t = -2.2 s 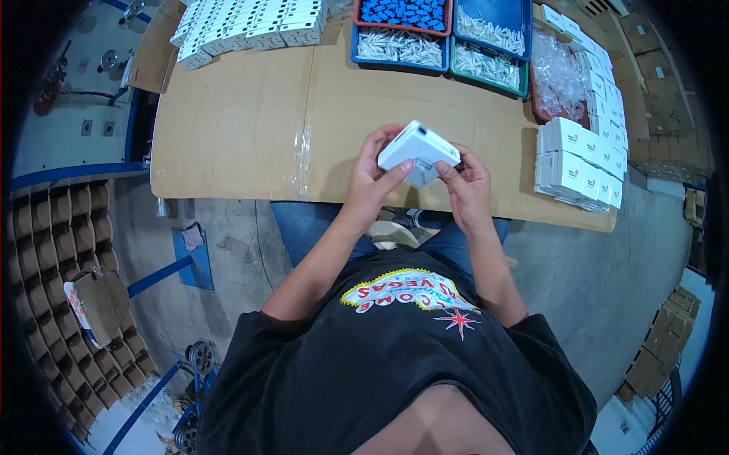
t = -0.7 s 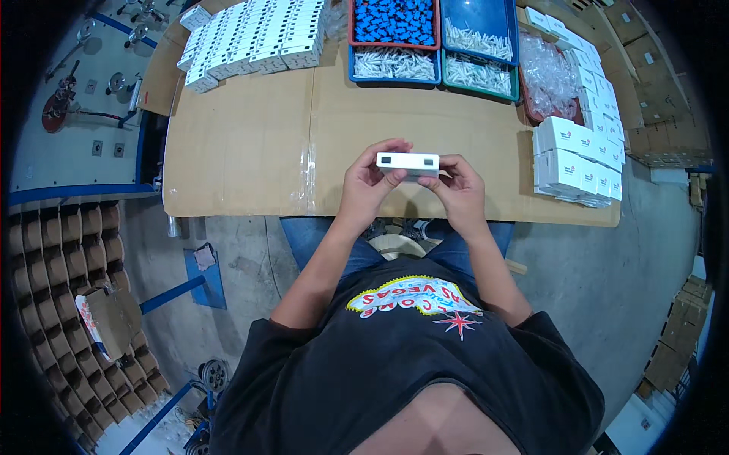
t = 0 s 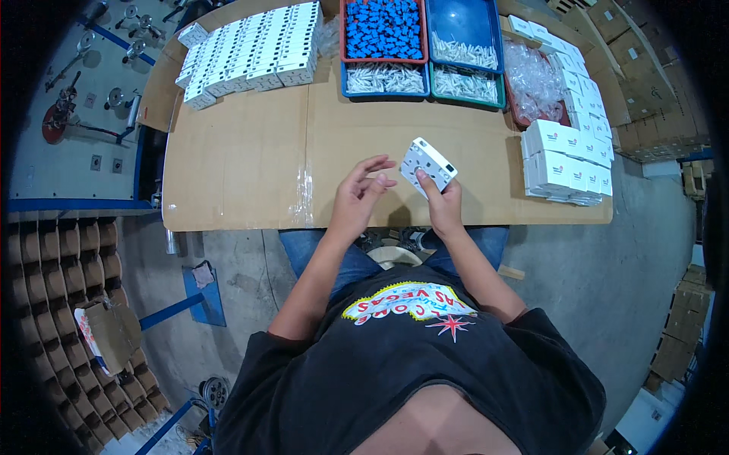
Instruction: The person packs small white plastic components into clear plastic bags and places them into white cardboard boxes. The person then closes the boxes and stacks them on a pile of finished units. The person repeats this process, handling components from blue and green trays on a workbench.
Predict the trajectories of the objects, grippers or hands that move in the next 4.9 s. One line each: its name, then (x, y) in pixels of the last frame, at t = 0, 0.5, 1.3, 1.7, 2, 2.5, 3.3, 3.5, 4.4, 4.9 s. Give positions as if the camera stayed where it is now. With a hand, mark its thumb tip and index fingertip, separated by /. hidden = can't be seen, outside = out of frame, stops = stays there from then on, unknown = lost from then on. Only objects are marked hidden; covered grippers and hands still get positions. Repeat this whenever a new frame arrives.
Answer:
white plastic box with two dark ports: (428, 167) (364, 168) (213, 36) (199, 33) (199, 33) (194, 36) stops
left hand: (381, 173)/(384, 157) (290, 157)/(278, 148) (300, 159)/(283, 152) stops
right hand: (415, 175)/(417, 162) (371, 171)/(373, 155) (222, 33)/(222, 23) (200, 33)/(198, 25) (198, 33)/(197, 26) (197, 38)/(192, 30) (204, 76)/(205, 62) (240, 125)/(240, 118) (402, 217)/(399, 204) (406, 218)/(404, 213)

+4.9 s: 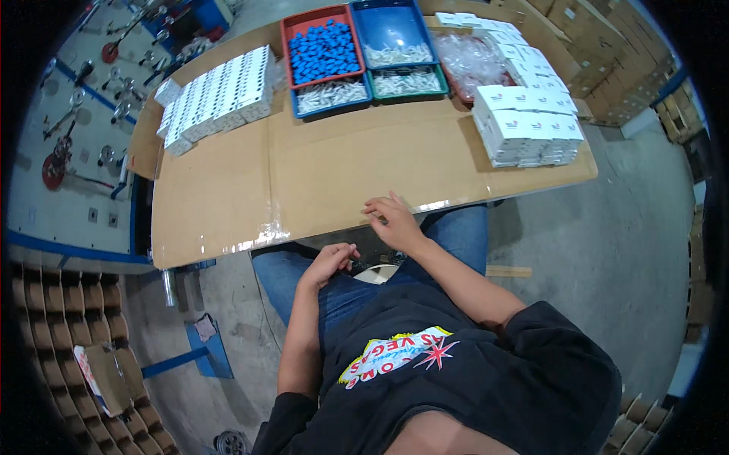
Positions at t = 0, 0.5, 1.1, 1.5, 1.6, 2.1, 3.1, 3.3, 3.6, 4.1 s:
white square box lid with logo: hidden (588, 110) (588, 110) (585, 94) (589, 95) (644, 51) (453, 61) (454, 71) (448, 85) (459, 78)
white square plastic box base: hidden hidden hidden (561, 107) (563, 108) (575, 79) (448, 93) (444, 98) (438, 106) (450, 98)
right hand: (373, 217)/(370, 213) (443, 159)/(444, 152) (556, 106)/(566, 110) (566, 103)/(572, 117) (571, 100)/(574, 115) (584, 97)/(591, 91) (464, 110)/(476, 97) (459, 115)/(471, 102) (453, 120)/(465, 108) (463, 115)/(457, 110)

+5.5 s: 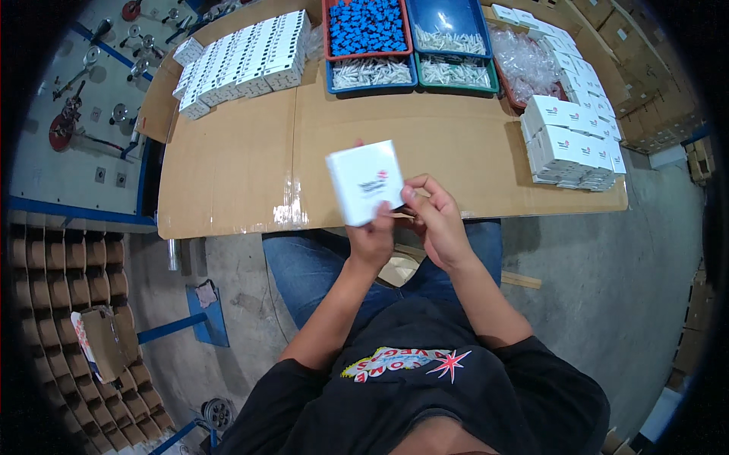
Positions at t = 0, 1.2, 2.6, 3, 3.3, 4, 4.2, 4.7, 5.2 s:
white square box lid with logo: (367, 182) (377, 194) (395, 202) (392, 201) (395, 202) (389, 205) (389, 213) (377, 217) (377, 217)
white square plastic box base: (363, 184) (373, 199) (386, 202) (385, 203) (389, 204) (379, 207) (379, 215) (372, 220) (372, 219)
left hand: (384, 199)/(355, 161) (332, 183)/(382, 168) (364, 185)/(399, 181) (363, 187)/(401, 180) (375, 187)/(406, 183) (357, 194)/(394, 191) (350, 194)/(393, 185) (340, 198)/(383, 185) (346, 198)/(385, 189)
right hand: (407, 192)/(401, 186) (370, 228)/(359, 182) (386, 224)/(377, 179) (383, 234)/(378, 179) (390, 236)/(387, 179) (383, 236)/(375, 173) (381, 253)/(370, 184) (373, 252)/(363, 192) (374, 246)/(365, 193)

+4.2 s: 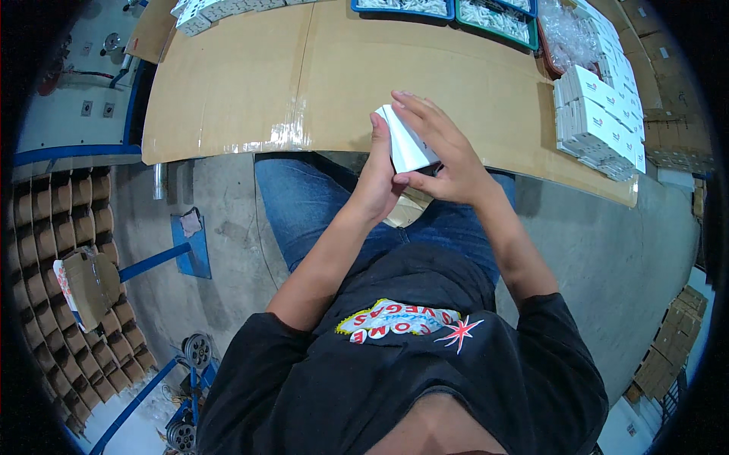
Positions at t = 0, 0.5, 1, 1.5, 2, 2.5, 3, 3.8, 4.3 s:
white square box lid with logo: (411, 141) (397, 144) (396, 144) (396, 140) (406, 135) (412, 135) (401, 132) (401, 139) (393, 124)
white square plastic box base: (400, 142) (390, 146) (389, 145) (389, 142) (399, 136) (405, 136) (392, 136) (395, 146) (386, 126)
left hand: (370, 112)/(416, 113) (357, 116)/(405, 111) (362, 118)/(406, 115) (365, 114)/(408, 115) (381, 118)/(418, 114) (389, 118)/(423, 115) (378, 121)/(413, 116) (380, 125)/(407, 130) (391, 125)/(377, 101)
right hand: (397, 185)/(396, 104) (388, 183)/(386, 113) (390, 176)/(386, 114) (391, 169)/(388, 112) (399, 165)/(396, 109) (406, 162)/(405, 110) (400, 153)/(394, 112) (415, 126)/(387, 127) (395, 152)/(394, 108)

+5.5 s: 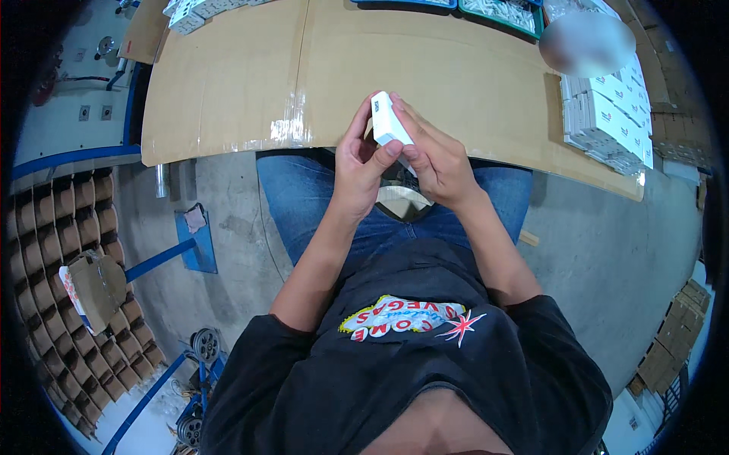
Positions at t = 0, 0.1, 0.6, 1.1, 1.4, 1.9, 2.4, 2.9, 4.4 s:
white square box lid with logo: (394, 123) (395, 121) (404, 132) (382, 136) (385, 132) (401, 126) (404, 136) (405, 120) (393, 123)
white square plastic box base: (386, 124) (387, 123) (392, 135) (370, 136) (372, 132) (396, 136) (395, 141) (399, 123) (385, 128)
left hand: (401, 143)/(378, 98) (401, 140)/(378, 96) (367, 110)/(409, 114) (349, 131)/(373, 92) (350, 128)/(372, 91) (345, 115)/(397, 115) (363, 115)/(406, 117) (362, 114)/(385, 103) (374, 114)/(404, 112)
right hand: (400, 149)/(397, 105) (402, 146)/(397, 104) (400, 157)/(399, 103) (390, 171)/(390, 111) (388, 175)/(387, 113) (395, 163)/(395, 116) (398, 160)/(391, 120) (397, 154)/(399, 102) (394, 146)/(393, 102)

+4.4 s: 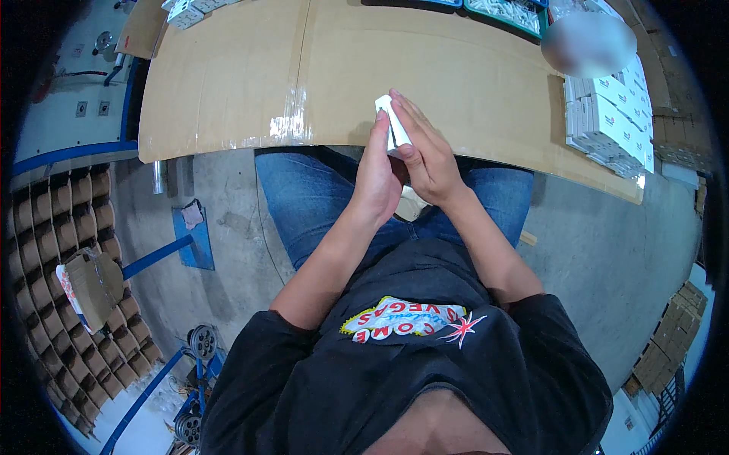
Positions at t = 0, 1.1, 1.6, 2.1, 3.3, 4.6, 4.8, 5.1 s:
white square box lid with logo: (396, 123) (404, 134) (394, 132) (394, 124) (433, 106) (457, 85) stops
white square plastic box base: (388, 127) (385, 133) (381, 139) (385, 128) (391, 127) (382, 83) stops
left hand: (378, 113)/(407, 111) (368, 114)/(404, 113) (363, 123)/(401, 117) (386, 121)/(386, 107) (403, 136)/(373, 96) (387, 107)/(356, 65) stops
right hand: (398, 146)/(397, 101) (393, 164)/(396, 108) (394, 155)/(392, 110) (402, 144)/(402, 107) (452, 106)/(446, 102) (454, 106)/(461, 90) stops

